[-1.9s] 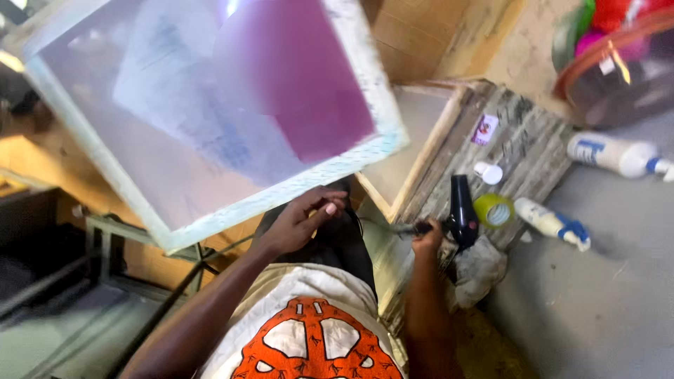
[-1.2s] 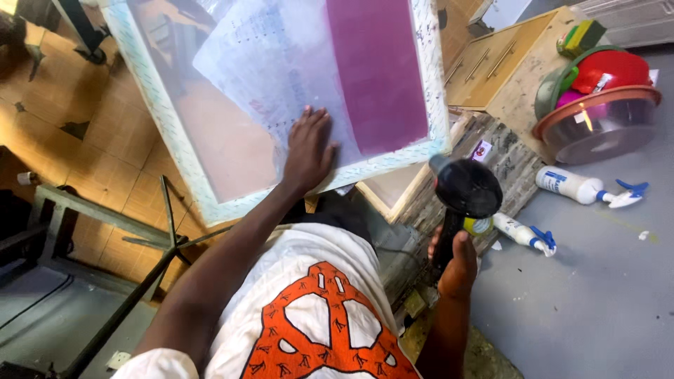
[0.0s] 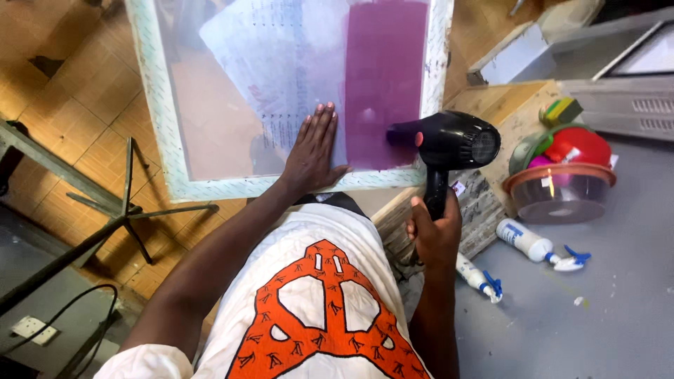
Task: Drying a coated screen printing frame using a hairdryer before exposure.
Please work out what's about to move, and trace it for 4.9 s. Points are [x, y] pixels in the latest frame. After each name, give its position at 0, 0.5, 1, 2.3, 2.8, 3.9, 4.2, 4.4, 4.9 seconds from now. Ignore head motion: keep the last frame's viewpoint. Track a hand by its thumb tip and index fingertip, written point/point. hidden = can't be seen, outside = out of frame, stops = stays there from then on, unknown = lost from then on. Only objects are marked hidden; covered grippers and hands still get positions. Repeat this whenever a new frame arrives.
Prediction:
black hairdryer: [451, 147] [453, 97] [453, 14] [447, 169] [466, 162] [467, 99] [471, 52] [469, 25] [423, 16]
left hand: [353, 171]/[336, 114] [349, 150]/[327, 103] [344, 149]/[322, 106] [353, 175]/[335, 131] [349, 175]/[330, 131] [355, 135]/[342, 92] [353, 142]/[339, 98] [355, 150]/[340, 106] [353, 152]/[339, 110]
right hand: [418, 201]/[422, 194] [420, 156]/[424, 150] [422, 92]/[432, 74] [422, 224]/[425, 215] [429, 212]/[435, 211] [431, 161]/[437, 152] [430, 121]/[444, 107] [434, 98]/[442, 89] [400, 88]/[413, 89]

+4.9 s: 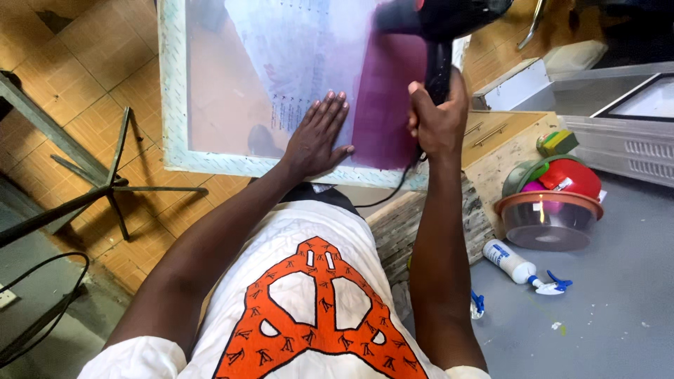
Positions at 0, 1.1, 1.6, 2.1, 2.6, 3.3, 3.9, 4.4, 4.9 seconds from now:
black hairdryer: [447, 17] [419, 122] [416, 95] [410, 103] [423, 98] [419, 34] [425, 140] [446, 132] [433, 137]
left hand: [356, 147]/[348, 103] [352, 135]/[358, 101] [352, 133]/[349, 96] [354, 131]/[352, 98] [355, 130]/[351, 101] [347, 138]/[344, 108] [347, 122]/[347, 113] [353, 139]/[354, 115] [352, 134]/[348, 100]
right hand: [414, 84]/[426, 88] [398, 181]/[401, 170] [395, 160]/[405, 144] [396, 164]/[410, 142] [398, 162]/[406, 148] [395, 111]/[405, 91] [406, 199]/[408, 192] [417, 188]/[419, 179] [411, 194]/[416, 179]

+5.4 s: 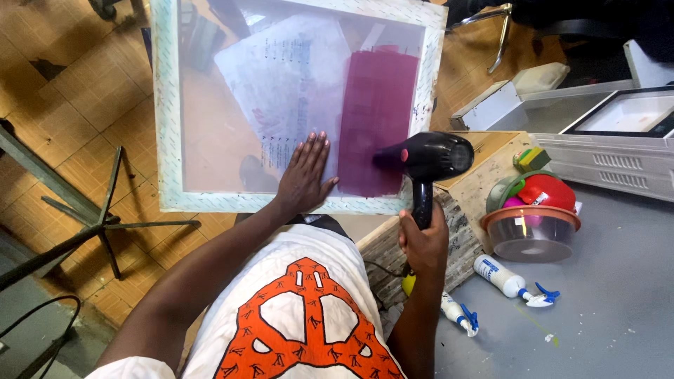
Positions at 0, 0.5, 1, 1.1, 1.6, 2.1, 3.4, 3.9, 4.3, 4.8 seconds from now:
black hairdryer: [430, 161] [444, 127] [438, 99] [437, 93] [443, 61] [423, 54] [390, 135] [421, 176] [410, 141] [395, 105]
left hand: [341, 179]/[330, 142] [338, 187]/[327, 152] [337, 189]/[326, 154] [336, 189]/[326, 156] [336, 190]/[326, 156] [337, 188]/[327, 156] [326, 170]/[321, 147] [326, 159]/[320, 131] [331, 175]/[327, 147] [332, 178]/[329, 151]
right hand: [406, 212]/[406, 208] [415, 182]/[419, 176] [410, 157]/[418, 145] [409, 156]/[418, 141] [414, 124]/[428, 110] [395, 121]/[399, 117] [373, 192]/[376, 191] [400, 228]/[403, 220] [391, 196]/[394, 190] [374, 166]/[378, 163]

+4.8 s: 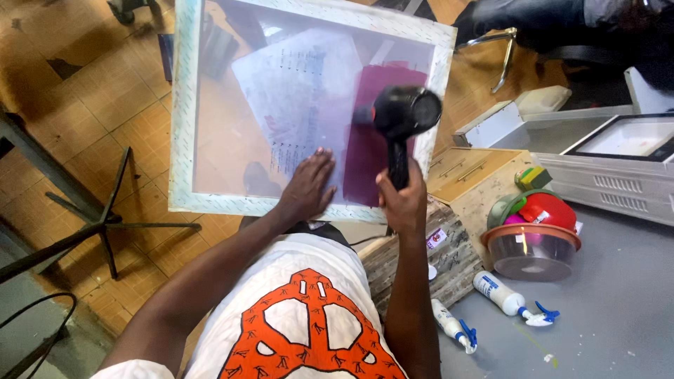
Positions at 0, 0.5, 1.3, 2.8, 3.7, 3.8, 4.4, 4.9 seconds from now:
black hairdryer: [402, 118] [420, 202] [448, 164] [411, 64] [409, 109] [400, 120] [398, 184] [402, 132]
left hand: [337, 187]/[335, 160] [343, 165]/[347, 140] [345, 190]/[340, 155] [345, 197]/[338, 161] [344, 194]/[337, 160] [344, 193]/[336, 160] [341, 193]/[333, 161] [336, 201]/[332, 173]
right hand: [379, 176]/[384, 173] [396, 250]/[401, 243] [415, 209]/[424, 201] [386, 127]/[391, 122] [381, 168]/[385, 164] [379, 176]/[382, 172] [379, 232]/[382, 220] [379, 186]/[381, 184]

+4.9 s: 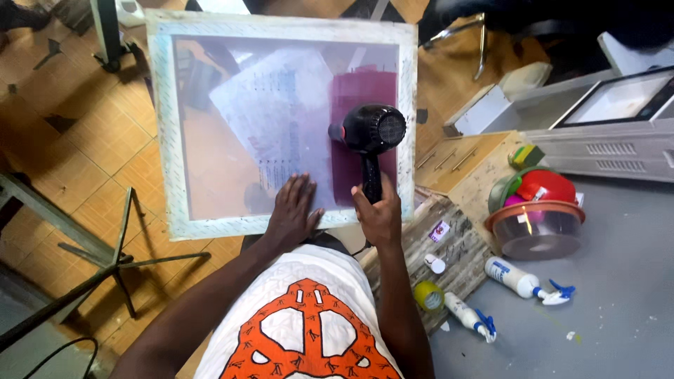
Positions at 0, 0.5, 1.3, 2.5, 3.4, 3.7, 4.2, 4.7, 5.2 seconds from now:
black hairdryer: [372, 135] [378, 186] [411, 199] [391, 205] [422, 164] [426, 127] [426, 56] [375, 68] [367, 143]
left hand: [325, 210]/[316, 184] [321, 192]/[322, 183] [325, 185]/[326, 177] [335, 196]/[343, 182] [335, 214]/[323, 179] [337, 214]/[325, 180] [336, 215]/[325, 180] [336, 214]/[325, 180] [336, 204]/[322, 169]
right hand: [358, 189]/[360, 187] [365, 237]/[365, 234] [390, 246]/[394, 236] [373, 249]/[383, 234] [397, 213]/[400, 209] [400, 177]/[408, 168] [401, 117]/[410, 104] [360, 129]/[365, 120] [357, 199]/[359, 195]

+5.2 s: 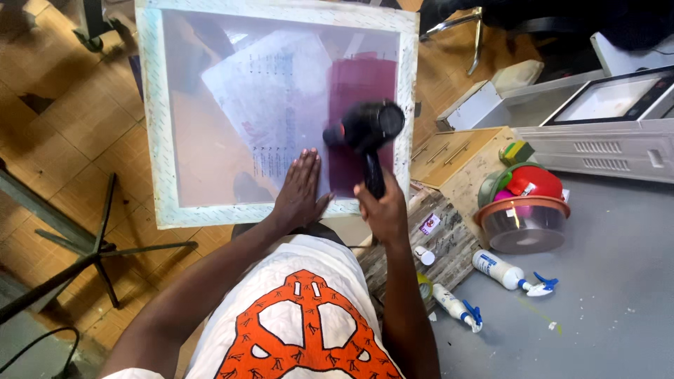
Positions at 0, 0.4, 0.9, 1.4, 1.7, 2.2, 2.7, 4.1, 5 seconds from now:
black hairdryer: [370, 132] [385, 192] [428, 194] [423, 157] [424, 124] [432, 59] [389, 49] [381, 192] [431, 182]
left hand: [334, 193]/[320, 157] [338, 197]/[328, 159] [333, 206]/[324, 171] [331, 206]/[320, 171] [331, 205]/[320, 171] [330, 205]/[320, 172] [330, 205]/[321, 172] [329, 197]/[322, 165] [333, 207]/[330, 181]
right hand: [358, 188]/[360, 184] [371, 243]/[372, 238] [404, 239]/[406, 229] [396, 206]/[401, 199] [396, 176]/[402, 168] [403, 119]/[413, 106] [371, 114]/[380, 104] [373, 243]/[374, 232] [406, 229]/[408, 222]

